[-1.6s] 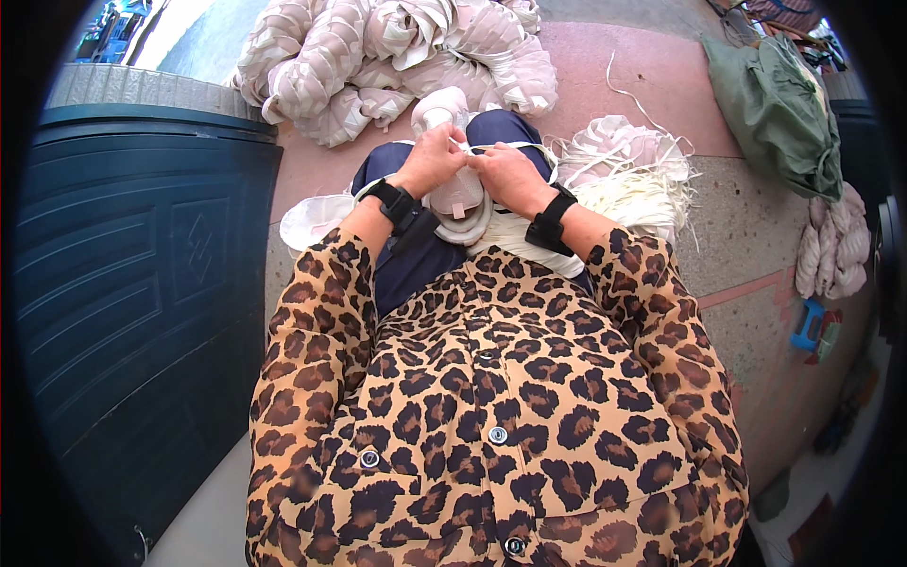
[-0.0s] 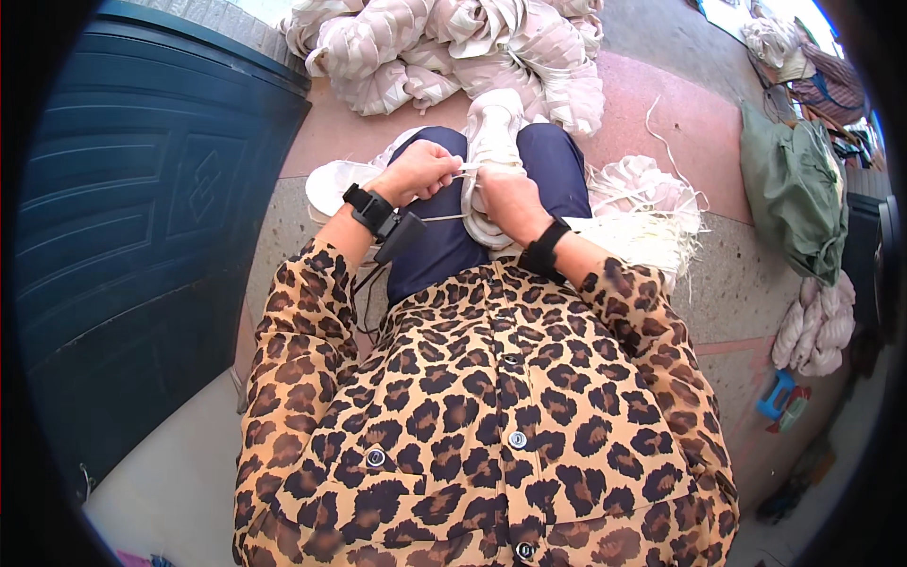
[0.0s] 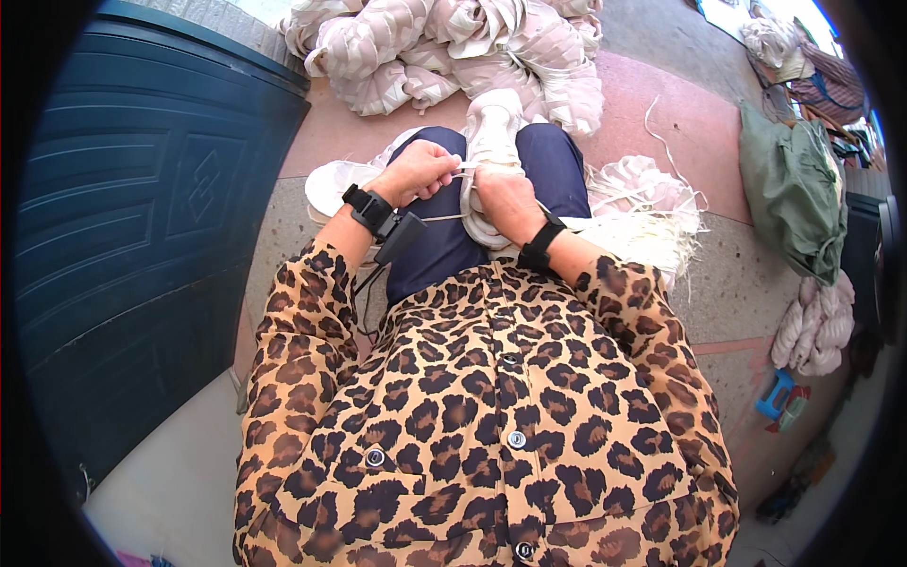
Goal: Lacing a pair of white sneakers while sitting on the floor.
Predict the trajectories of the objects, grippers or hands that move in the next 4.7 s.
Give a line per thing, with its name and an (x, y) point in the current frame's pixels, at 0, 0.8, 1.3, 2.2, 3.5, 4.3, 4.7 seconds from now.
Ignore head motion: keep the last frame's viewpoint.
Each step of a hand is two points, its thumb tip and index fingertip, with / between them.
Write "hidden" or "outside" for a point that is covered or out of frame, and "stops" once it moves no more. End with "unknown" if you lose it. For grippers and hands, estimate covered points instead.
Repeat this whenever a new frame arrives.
white and pink sneaker upper: (490, 159) (495, 179) (497, 171) (491, 171) (494, 167) (494, 177) (493, 169)
flat white shoelace: (469, 167) (547, 108) (496, 170) (490, 171) (494, 169) (497, 160) (492, 167)
left hand: (458, 162)/(455, 173) (522, 183)/(535, 178) (357, 102)/(362, 110) (453, 186)/(451, 190) (472, 196)/(459, 195) (493, 124)/(486, 119) (316, 194)/(298, 187)
right hand: (483, 185)/(487, 184) (661, 31)/(656, 67) (574, 157)/(567, 149) (528, 191)/(530, 192) (525, 192)/(534, 185) (523, 124)/(527, 125) (541, 221)/(548, 217)

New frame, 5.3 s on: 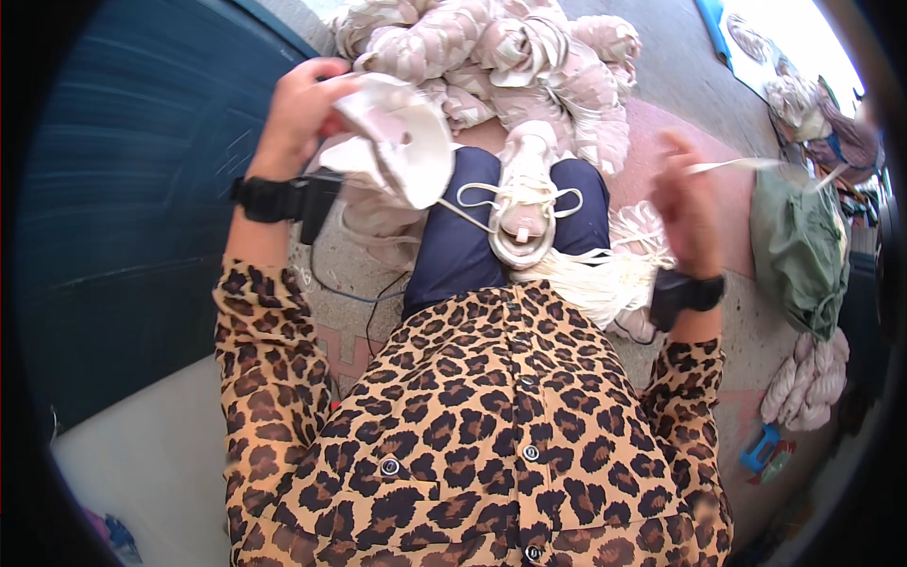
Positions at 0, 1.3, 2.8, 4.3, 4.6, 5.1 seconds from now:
white and pink sneaker upper: (394, 137) (543, 195) (539, 187) stops
flat white shoelace: (737, 164) (592, 201) (579, 176) (539, 174) (539, 173) (531, 171)
left hand: (354, 82)/(349, 74) (505, 264)/(519, 239) (446, 187)/(437, 202) (533, 171)/(526, 168) (534, 171)/(527, 169) (524, 175)/(519, 166)
right hand: (677, 176)/(658, 139) (620, 183)/(604, 193) (531, 222)/(526, 219) (552, 180)/(551, 182) (549, 177)/(549, 179) (545, 174)/(541, 167)

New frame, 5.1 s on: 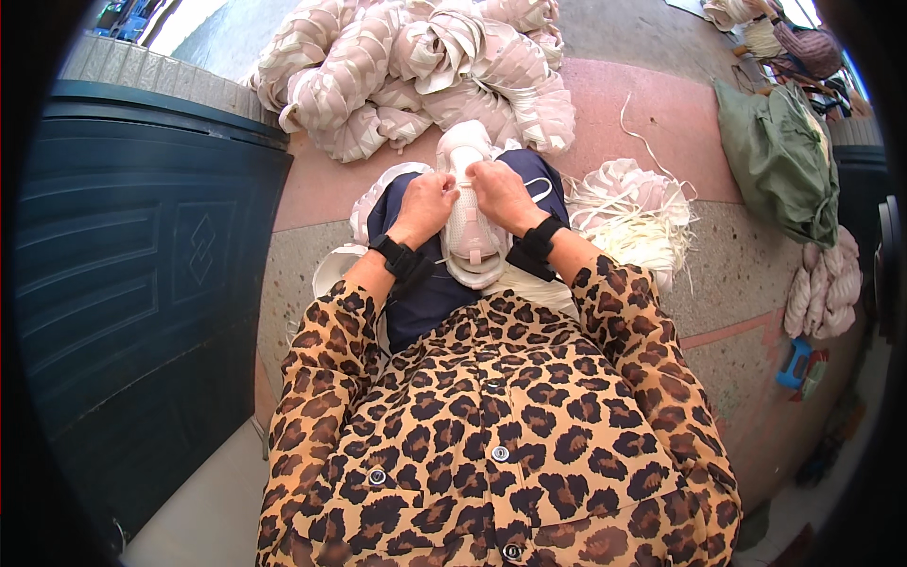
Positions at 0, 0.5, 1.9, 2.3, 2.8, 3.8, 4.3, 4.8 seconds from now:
flat white shoelace: (463, 184) (463, 180) (466, 186) (462, 184) (467, 188) (464, 189) (494, 177) (463, 187)
left hand: (457, 191)/(451, 182) (310, 158)/(314, 156) (434, 189)/(430, 189) (437, 187)/(434, 188) (452, 191)/(440, 190) (446, 198)/(453, 192) (451, 200)/(455, 195) (457, 205)/(455, 187)
right hand: (479, 183)/(473, 177) (527, 182)/(528, 170) (496, 189)/(502, 192) (492, 195)/(491, 194) (486, 198)/(496, 191) (488, 211)/(493, 208) (451, 224)/(453, 220) (473, 201)/(479, 199)

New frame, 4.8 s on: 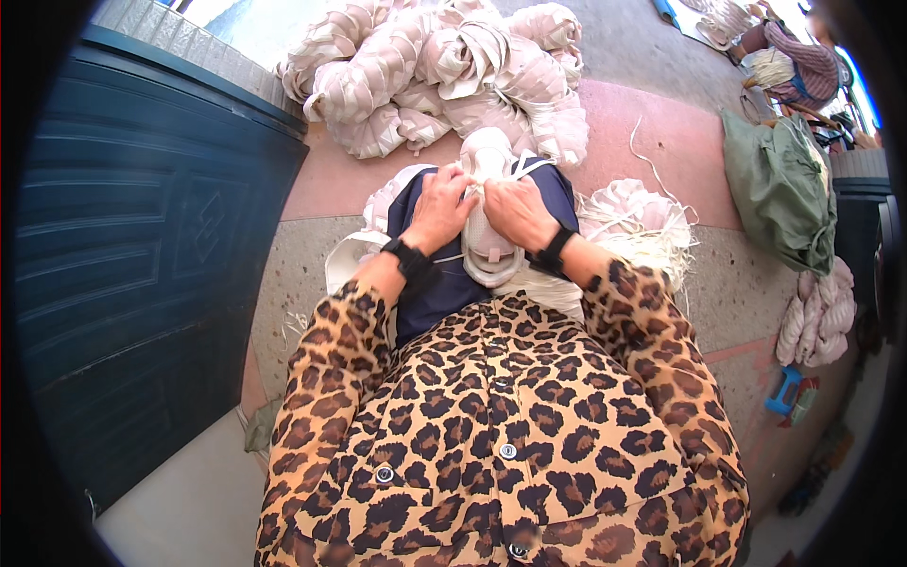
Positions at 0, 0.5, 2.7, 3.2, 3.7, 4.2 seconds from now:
flat white shoelace: (479, 184) (523, 190) hidden (557, 130) (486, 188) (485, 191)
left hand: (473, 201)/(472, 184) (541, 212)/(538, 207) (507, 166)/(499, 165) (464, 173)/(462, 175) (226, 154)/(224, 163) (355, 169)/(362, 168)
right hand: (488, 198)/(494, 198) (544, 175)/(525, 177) unknown

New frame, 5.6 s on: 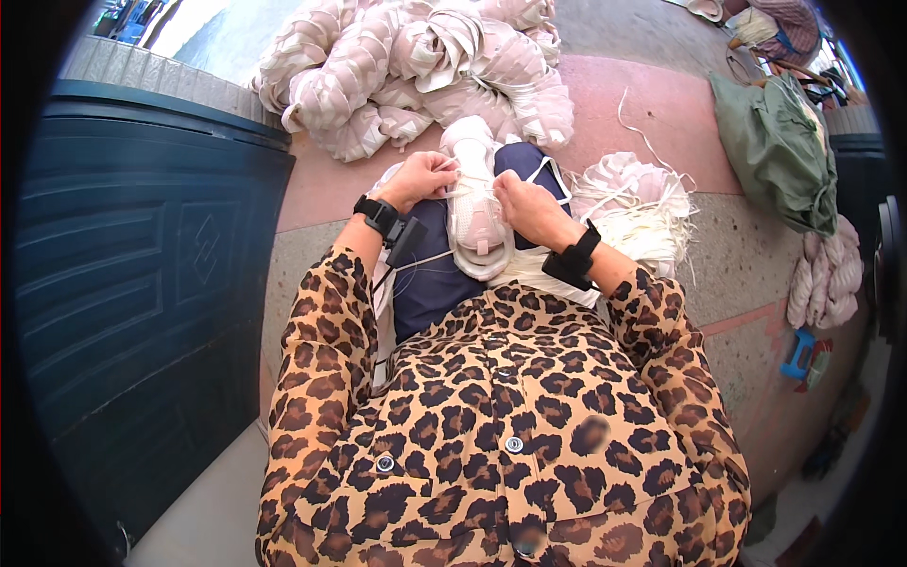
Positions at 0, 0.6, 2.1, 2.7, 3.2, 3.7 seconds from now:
left hand: (456, 175)/(453, 175) (458, 158)/(455, 157) (445, 181)/(448, 198) (438, 194)/(438, 196) (446, 188)/(440, 190) (454, 201)/(438, 196)
right hand: (499, 191)/(504, 188) (494, 188)/(501, 187) (565, 168)/(568, 166) (506, 187)/(508, 188) (501, 189)/(500, 187) (500, 201)/(506, 193)

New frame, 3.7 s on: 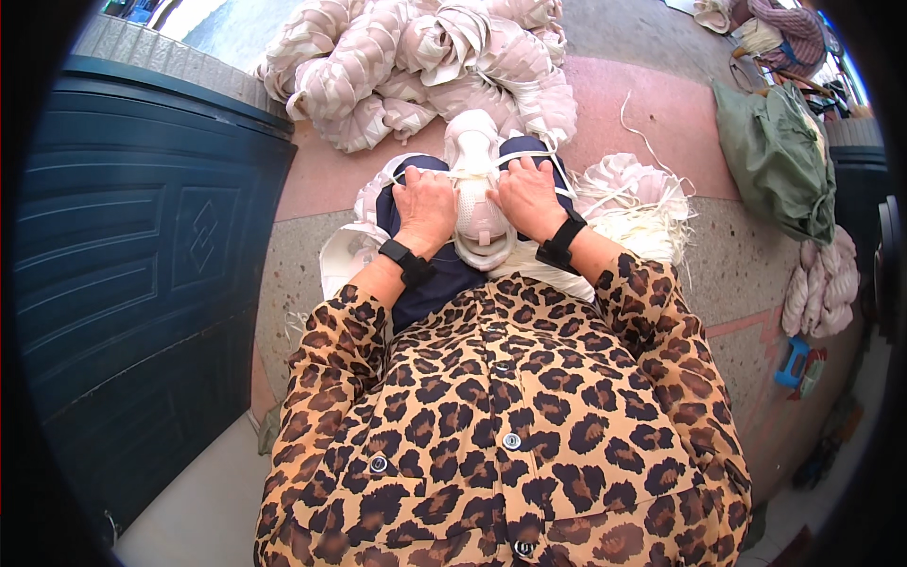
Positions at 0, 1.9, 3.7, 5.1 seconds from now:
flat white shoelace: (475, 174) (561, 155) (502, 149) (477, 174)
left hand: (458, 193)/(441, 189) (478, 158)/(476, 154) (384, 122)/(390, 120) (446, 198)/(447, 198)
right hand: (503, 195)/(509, 188) (822, 81)/(810, 66) unknown

